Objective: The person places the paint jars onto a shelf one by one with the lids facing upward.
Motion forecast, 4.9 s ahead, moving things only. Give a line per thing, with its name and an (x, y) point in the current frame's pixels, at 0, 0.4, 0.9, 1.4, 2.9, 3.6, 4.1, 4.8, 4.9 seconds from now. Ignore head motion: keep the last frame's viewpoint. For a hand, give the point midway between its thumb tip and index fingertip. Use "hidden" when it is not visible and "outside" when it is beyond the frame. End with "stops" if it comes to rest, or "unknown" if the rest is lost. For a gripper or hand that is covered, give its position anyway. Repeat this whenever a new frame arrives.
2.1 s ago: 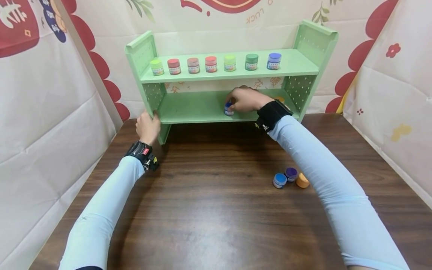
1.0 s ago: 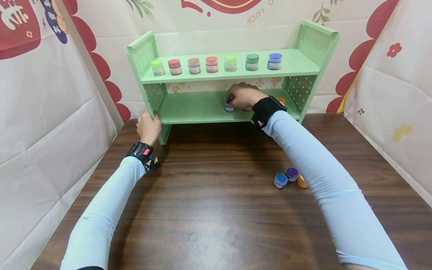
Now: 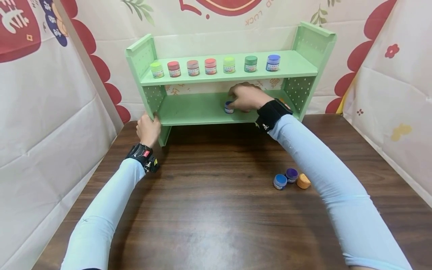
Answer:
purple paint jar: (292, 175) (292, 175) (292, 175) (292, 175) (282, 163) (280, 158) stops
right hand: (236, 103) (254, 107) (277, 145) (284, 163) (285, 159) (285, 158) (285, 157) stops

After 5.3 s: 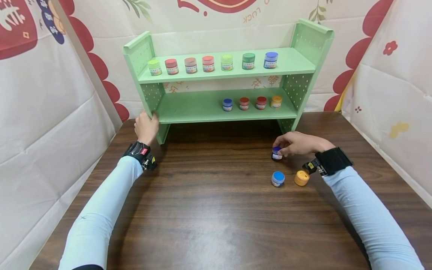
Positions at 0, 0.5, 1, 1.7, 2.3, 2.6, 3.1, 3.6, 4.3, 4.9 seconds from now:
purple paint jar: (277, 153) (270, 149) (246, 134) (214, 115) (211, 107) stops
right hand: (282, 151) (275, 147) (250, 131) (219, 115) (217, 107) (218, 106) (220, 105) (219, 100) (253, 141) (276, 165)

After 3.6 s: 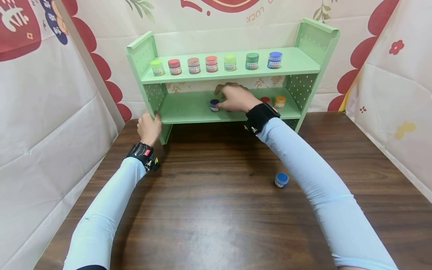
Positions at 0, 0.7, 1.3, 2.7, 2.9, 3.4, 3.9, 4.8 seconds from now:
light blue paint jar: (281, 180) (281, 180) (281, 180) (278, 159) (277, 156) (277, 157) (278, 155) (269, 144)
right hand: (222, 100) (256, 142) (280, 166) (284, 156) (284, 153) (283, 157) (285, 155) (275, 142)

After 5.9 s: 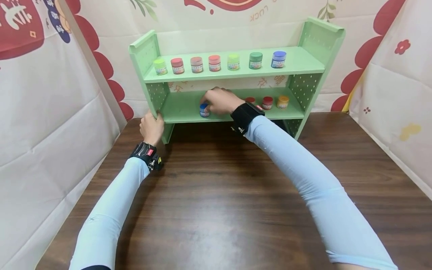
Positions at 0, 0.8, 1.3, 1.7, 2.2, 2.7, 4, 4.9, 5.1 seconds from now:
orange paint jar: (309, 180) (309, 180) (309, 180) (309, 180) (309, 180) (309, 180) (291, 168) (286, 162) (285, 162)
right hand: (209, 109) (208, 105) (207, 104) (217, 111) (255, 126) (286, 152) (297, 164) (291, 159) (291, 162)

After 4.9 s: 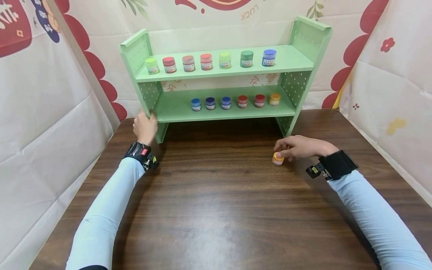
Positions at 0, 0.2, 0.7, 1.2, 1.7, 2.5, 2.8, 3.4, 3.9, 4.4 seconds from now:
orange paint jar: (278, 158) (278, 159) (278, 159) (276, 159) (259, 151) (189, 114) (182, 111) (178, 109) stops
right hand: (283, 155) (284, 159) (285, 159) (282, 156) (264, 149) (195, 113) (187, 112) (184, 109) (184, 105) (186, 104)

